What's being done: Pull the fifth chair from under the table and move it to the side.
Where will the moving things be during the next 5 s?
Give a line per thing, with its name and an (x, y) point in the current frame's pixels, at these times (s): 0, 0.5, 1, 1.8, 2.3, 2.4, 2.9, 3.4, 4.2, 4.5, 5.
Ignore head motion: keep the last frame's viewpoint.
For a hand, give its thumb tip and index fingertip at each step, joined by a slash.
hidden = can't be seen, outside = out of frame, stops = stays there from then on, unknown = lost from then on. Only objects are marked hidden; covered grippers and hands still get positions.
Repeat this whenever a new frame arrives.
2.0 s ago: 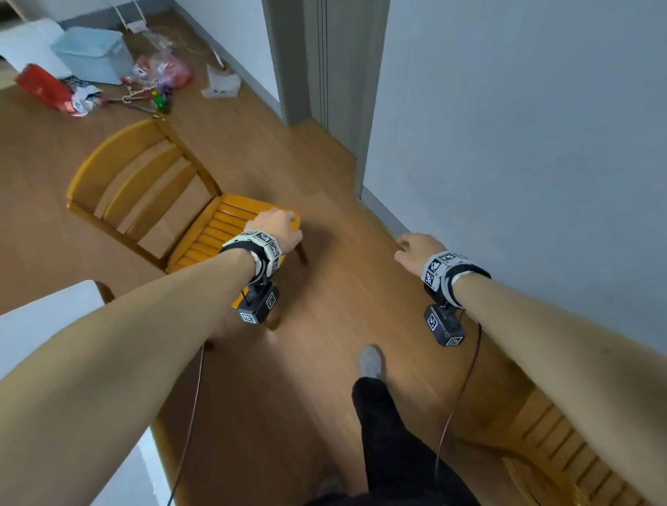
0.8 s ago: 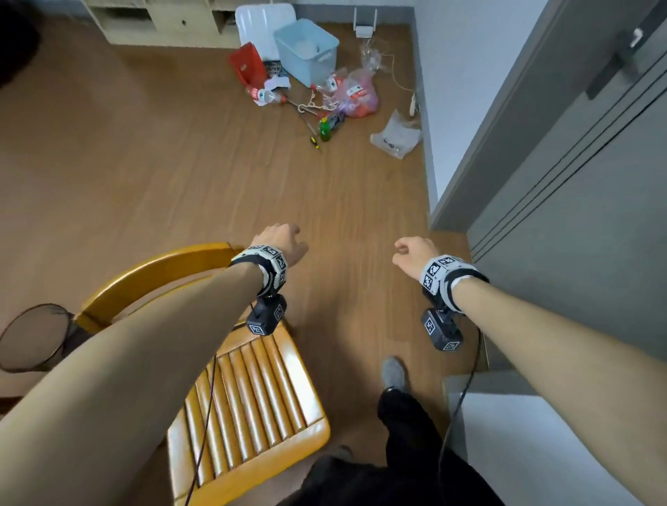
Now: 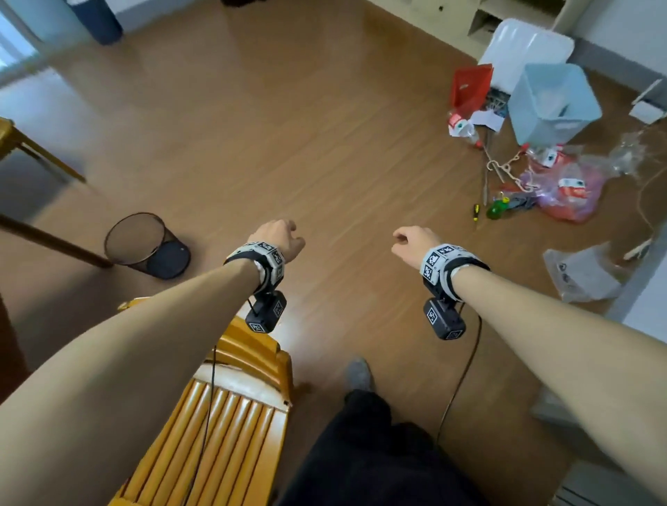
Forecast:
yellow wooden slatted chair: (224, 412) (224, 412) (224, 412) (210, 414) (211, 419) (211, 420) (172, 477) outside outside outside outside
left hand: (299, 239)/(292, 228) (212, 179)/(202, 183) (137, 248)/(128, 260) (220, 310)/(216, 335) (241, 330)/(239, 348) (239, 334)/(237, 354) (170, 429)/(169, 441) outside outside outside outside
right hand: (395, 246)/(394, 236) (300, 151)/(294, 150) (181, 179)/(176, 187) (154, 285)/(145, 309) (180, 309)/(173, 321) (176, 313)/(169, 327) (89, 395)/(89, 407) outside outside outside outside

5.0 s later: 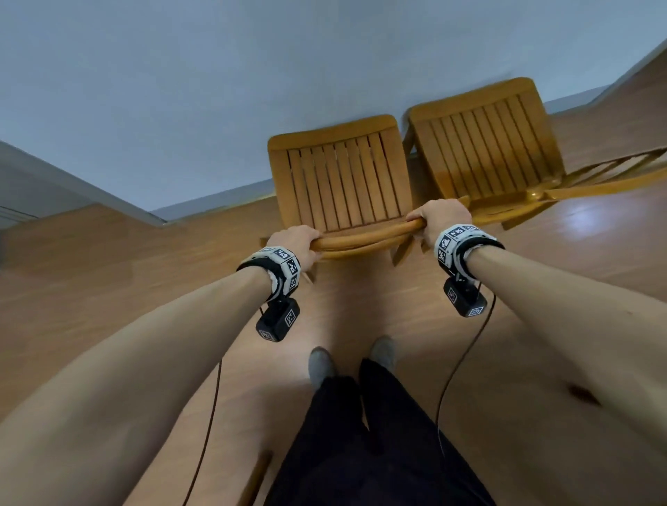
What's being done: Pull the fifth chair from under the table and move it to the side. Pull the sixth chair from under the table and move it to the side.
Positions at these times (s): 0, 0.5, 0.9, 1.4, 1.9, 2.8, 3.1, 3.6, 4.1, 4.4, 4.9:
yellow wooden slatted chair: (344, 200) (361, 206) (371, 210) (353, 198) (353, 198) hidden hidden hidden hidden hidden hidden
left hand: (323, 249)/(326, 242) (347, 267)/(354, 256) (347, 269)/(355, 263) (292, 271)/(282, 240) (21, 369)/(3, 345) outside outside outside outside outside unknown
right hand: (418, 227)/(407, 224) (433, 239)/(428, 229) (440, 249)/(435, 235) (405, 235)/(392, 216) (149, 271)/(152, 252) outside outside outside outside outside unknown

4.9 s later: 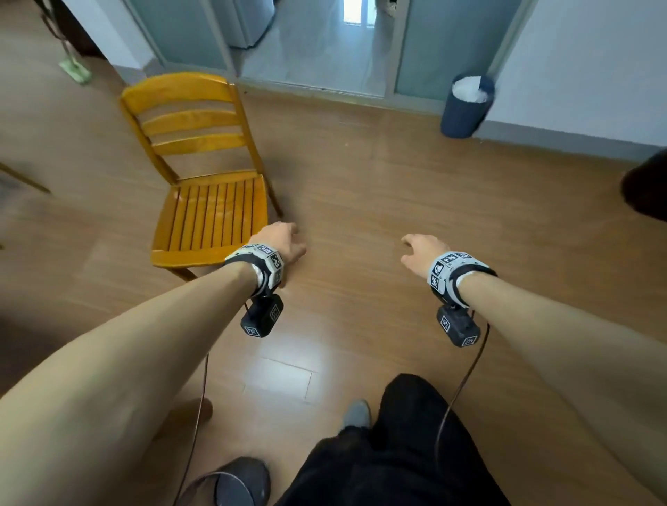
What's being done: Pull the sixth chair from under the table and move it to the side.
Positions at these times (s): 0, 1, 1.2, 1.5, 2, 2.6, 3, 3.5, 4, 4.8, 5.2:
yellow wooden slatted chair: (212, 196) (212, 196) (212, 196) (212, 196) (212, 196) (212, 196) (215, 200) (214, 208) (204, 224) (256, 291) (302, 346)
left hand: (303, 245)/(295, 231) (210, 58)/(198, 60) (183, 45)/(171, 49) (156, 49)/(145, 59) (131, 71)/(124, 87) (170, 81)/(172, 99) (211, 74)/(212, 87) (208, 90)/(210, 97) (186, 100)/(188, 100) (224, 171)/(228, 171) (295, 233)/(301, 241)
right hand: (406, 255)/(403, 238) (267, 41)/(261, 42) (234, 23)/(226, 25) (192, 23)/(182, 28) (134, 44)/(125, 56) (125, 75)/(126, 91) (144, 83)/(151, 89) (146, 93)/(151, 98) (106, 109)/(112, 109) (140, 203)/(145, 202) (207, 264)/(210, 265)

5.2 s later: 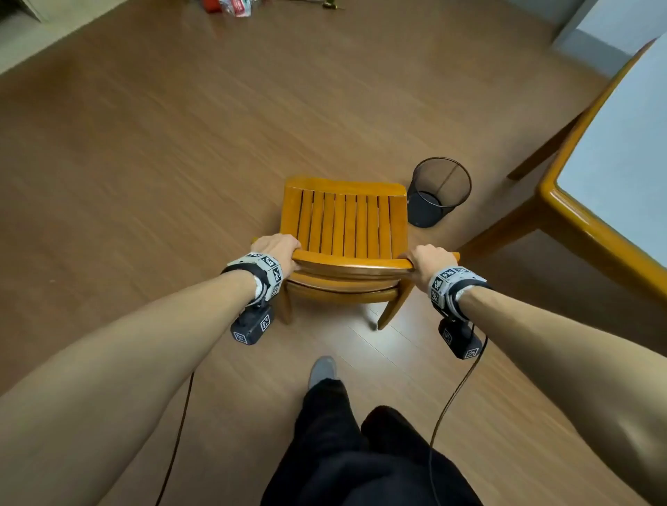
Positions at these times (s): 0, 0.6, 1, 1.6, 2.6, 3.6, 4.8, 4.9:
yellow wooden slatted chair: (344, 242) (343, 162) (361, 123) (409, 82) (526, 48) (633, 44) (652, 61) (650, 62)
left hand: (301, 264)/(299, 255) (296, 120)/(297, 113) (316, 47)/(320, 44) outside outside outside outside outside
right hand: (404, 269)/(402, 270) (382, 134)/(379, 136) (390, 74)/(388, 77) (432, 6)/(429, 7) outside outside outside outside

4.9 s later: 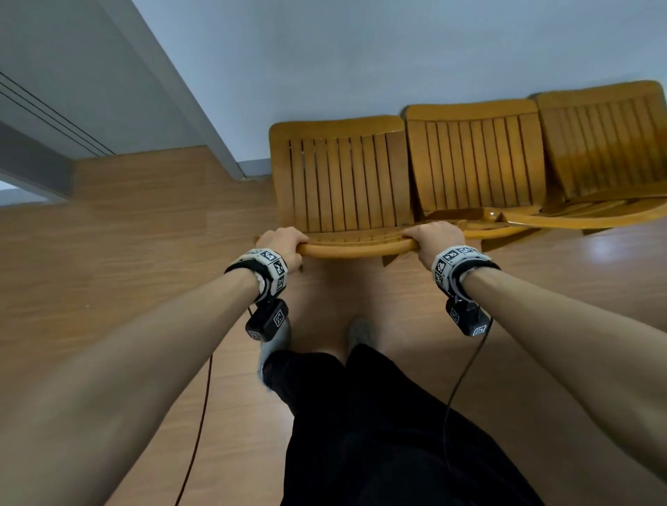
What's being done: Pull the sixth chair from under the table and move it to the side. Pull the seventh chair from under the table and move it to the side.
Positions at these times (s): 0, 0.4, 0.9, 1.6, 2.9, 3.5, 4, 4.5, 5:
yellow wooden slatted chair: (344, 200) (344, 197) (357, 180) (357, 180) hidden hidden hidden hidden hidden
left hand: (299, 255)/(309, 248) (305, 249)/(310, 230) (338, 293)/(359, 261) outside unknown
right hand: (418, 246)/(407, 246) (428, 250)/(419, 226) (428, 356)/(464, 337) outside unknown

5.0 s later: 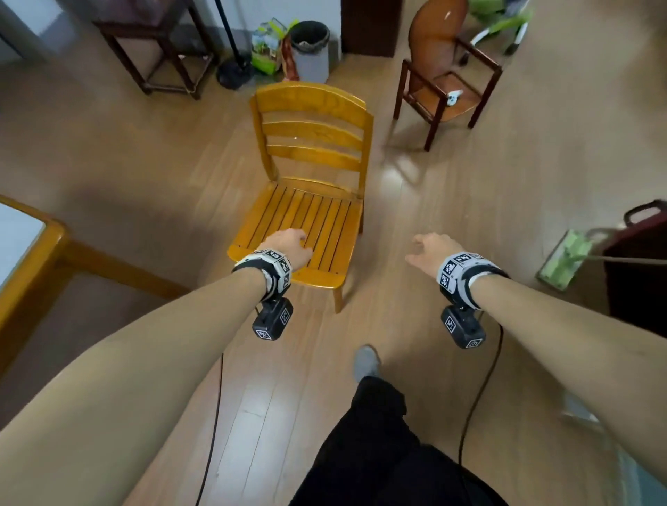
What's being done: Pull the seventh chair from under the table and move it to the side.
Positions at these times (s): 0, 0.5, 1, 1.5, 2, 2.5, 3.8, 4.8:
yellow wooden slatted chair: (310, 207) (310, 207) (310, 207) (310, 207) (306, 208) (305, 213) (218, 158) (90, 145)
left hand: (311, 247)/(306, 233) (333, 152)/(319, 150) (325, 131)/(311, 136) (307, 119)/(293, 131) (350, 105)/(340, 126) (346, 100)/(336, 113) (240, 97)/(237, 94) (24, 94)/(28, 92)
right hand: (409, 254)/(414, 238) (405, 131)/(398, 123) (358, 85)/(344, 83) (313, 76)/(296, 80) (298, 84)/(293, 94) (295, 95)/(291, 107) (229, 49)/(230, 52) (60, 57)/(53, 58)

